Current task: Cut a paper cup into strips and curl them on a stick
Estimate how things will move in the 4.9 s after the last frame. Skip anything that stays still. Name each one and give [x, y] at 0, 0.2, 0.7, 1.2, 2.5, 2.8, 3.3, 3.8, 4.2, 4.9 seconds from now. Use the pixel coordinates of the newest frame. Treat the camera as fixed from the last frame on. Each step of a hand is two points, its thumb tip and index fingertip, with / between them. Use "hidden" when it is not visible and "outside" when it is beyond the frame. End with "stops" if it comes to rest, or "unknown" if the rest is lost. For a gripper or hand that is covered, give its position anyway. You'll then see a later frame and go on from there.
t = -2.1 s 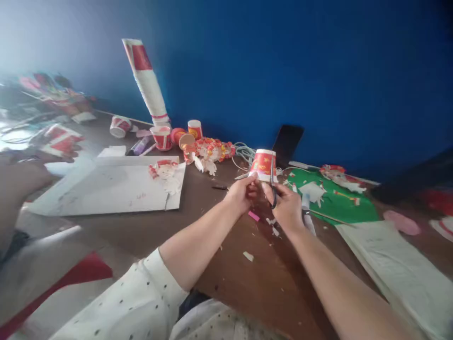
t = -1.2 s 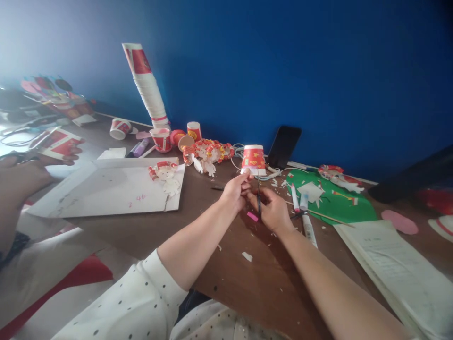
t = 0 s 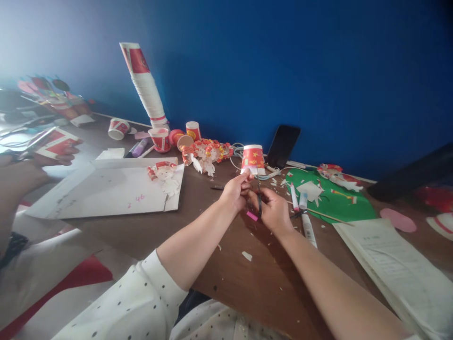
red and white paper cup: [253, 160] [253, 160] [259, 165] [259, 164] [264, 166] [264, 167] [263, 166] [248, 159] stops
black-handled scissors: [258, 193] [258, 192] [262, 192] [263, 191] [269, 187] [269, 187] [269, 186] [255, 195] stops
left hand: [251, 168]/[248, 176] [251, 169]/[248, 175] [256, 174]/[253, 185] [255, 174]/[255, 184] [259, 175]/[257, 185] [259, 176]/[256, 185] [256, 173]/[252, 183] [246, 165]/[245, 178] [249, 166]/[248, 179] [249, 166]/[248, 180]
right hand: [251, 195]/[251, 196] [251, 194]/[251, 196] [253, 193]/[253, 192] [253, 192]/[253, 192] [258, 185]/[258, 190] [258, 186]/[258, 190] [258, 186]/[258, 185] [245, 198]/[247, 195] stops

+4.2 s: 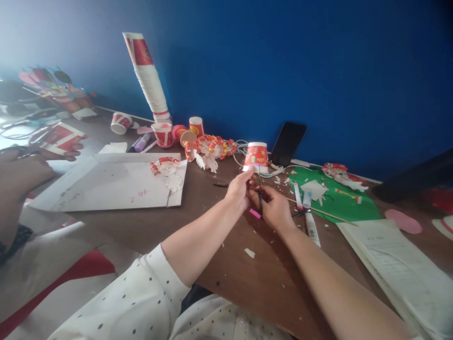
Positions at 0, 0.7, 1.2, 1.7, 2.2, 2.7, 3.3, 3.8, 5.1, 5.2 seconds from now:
red and white paper cup: [256, 157] [256, 157] [255, 157] [255, 157] [255, 158] [260, 162] [263, 163] [266, 165] stops
black-handled scissors: [260, 192] [261, 192] [261, 191] [261, 192] [261, 192] [265, 189] [268, 187] [272, 185] stops
left hand: [253, 163]/[252, 177] [254, 163]/[252, 178] [253, 163]/[252, 178] [254, 167]/[253, 177] [254, 169]/[253, 178] [256, 171]/[256, 181] [260, 173]/[259, 183] [263, 174]/[261, 182] [259, 172]/[256, 179] [260, 172]/[257, 179]
right hand: [250, 195]/[252, 191] [252, 193]/[252, 192] [252, 193]/[252, 193] [253, 193]/[252, 192] [253, 192]/[253, 192] [255, 191]/[255, 190] [257, 189]/[257, 189] [261, 184]/[260, 190] [264, 182]/[261, 186] [264, 182]/[262, 185]

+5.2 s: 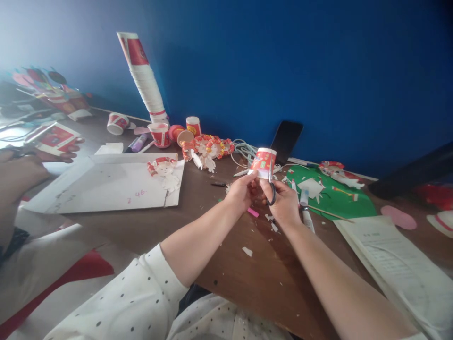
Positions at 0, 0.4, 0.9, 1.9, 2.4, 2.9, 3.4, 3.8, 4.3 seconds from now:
red and white paper cup: [264, 163] [254, 157] stops
black-handled scissors: [271, 184] [264, 187] [257, 190] stops
left hand: [257, 171]/[254, 178] [250, 166]/[249, 173] [248, 163]/[250, 172] [248, 161]/[251, 172] [249, 161]/[251, 172] stops
right hand: [260, 180]/[259, 184] [252, 189]/[254, 188] [249, 193]/[249, 192] [247, 193]/[248, 191] [248, 194]/[248, 190] [248, 193]/[248, 191] [249, 192]/[249, 193] stops

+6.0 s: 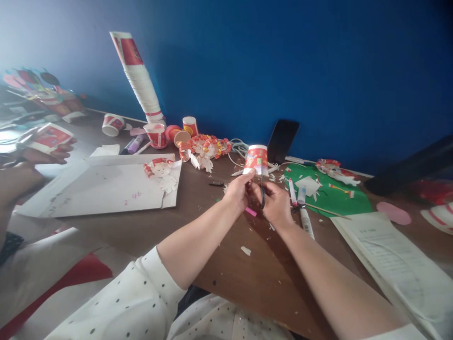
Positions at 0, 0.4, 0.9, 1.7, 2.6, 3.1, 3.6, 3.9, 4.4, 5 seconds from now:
left hand: [255, 168]/[250, 179] [256, 170]/[254, 183] [257, 172]/[255, 183] [258, 173]/[257, 179] [243, 161]/[243, 170] [244, 159]/[246, 172] [245, 161]/[247, 172] [246, 161]/[247, 171] [248, 162]/[246, 170] [249, 165]/[248, 175]
right hand: [251, 188]/[252, 188] [252, 187]/[252, 184] [254, 185]/[253, 184] [257, 182]/[255, 185] [247, 190]/[248, 192] [245, 192]/[245, 193] [246, 192]/[246, 194] [246, 191]/[246, 193] [247, 191]/[247, 196] [248, 190]/[248, 191]

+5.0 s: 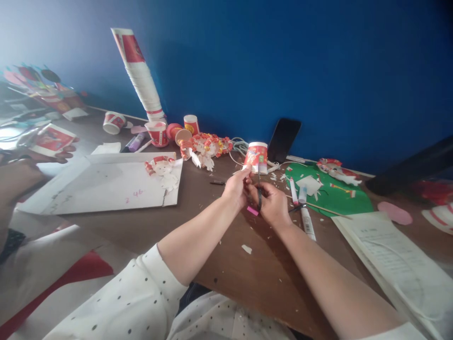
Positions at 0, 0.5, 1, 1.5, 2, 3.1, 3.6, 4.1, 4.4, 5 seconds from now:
red and white paper cup: [256, 158] [257, 158] [261, 160] [264, 161] [264, 162] [262, 162] [260, 162] [259, 162] [258, 161] [249, 155]
black-handled scissors: [259, 188] [261, 187] [264, 183] [266, 182] [267, 182] [268, 182] [270, 182] [271, 181] [269, 182] [256, 189]
left hand: [251, 163]/[249, 174] [253, 165]/[251, 177] [257, 169]/[253, 182] [258, 171]/[255, 182] [259, 170]/[255, 181] [255, 169]/[252, 180] [254, 168]/[252, 179] [254, 168]/[252, 176] [254, 165]/[252, 177] [246, 160]/[247, 170]
right hand: [250, 188]/[249, 189] [252, 186]/[251, 189] [254, 185]/[253, 185] [256, 183]/[255, 182] [257, 182]/[255, 183] [258, 179]/[255, 183] [259, 179]/[257, 185] [264, 177]/[258, 185] [258, 179]/[256, 185] [246, 191]/[247, 191]

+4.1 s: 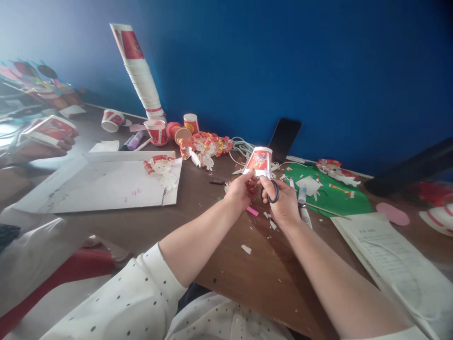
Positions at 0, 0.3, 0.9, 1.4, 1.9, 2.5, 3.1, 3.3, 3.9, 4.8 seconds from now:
red and white paper cup: [259, 161] [259, 161] [250, 154] [251, 155] [251, 154] [251, 154] [251, 153] [252, 154] [252, 156] [261, 161]
black-handled scissors: [271, 181] [269, 182] [257, 190] [257, 189] [257, 188] [257, 188] [257, 188] [258, 189] [258, 188] [266, 183]
left hand: [255, 168]/[252, 176] [254, 165]/[252, 177] [246, 160]/[248, 170] [248, 160]/[250, 172] [248, 159]/[250, 172] [247, 159]/[250, 172] [248, 159]/[250, 172] [248, 159]/[250, 171] [252, 163]/[251, 174] [258, 169]/[256, 178]
right hand: [264, 177]/[259, 185] [258, 179]/[257, 185] [246, 191]/[247, 191] [247, 190]/[248, 191] [247, 190]/[247, 190] [246, 190]/[247, 189] [248, 190]/[248, 191] [248, 189]/[248, 191] [250, 188]/[249, 190] [257, 183]/[255, 184]

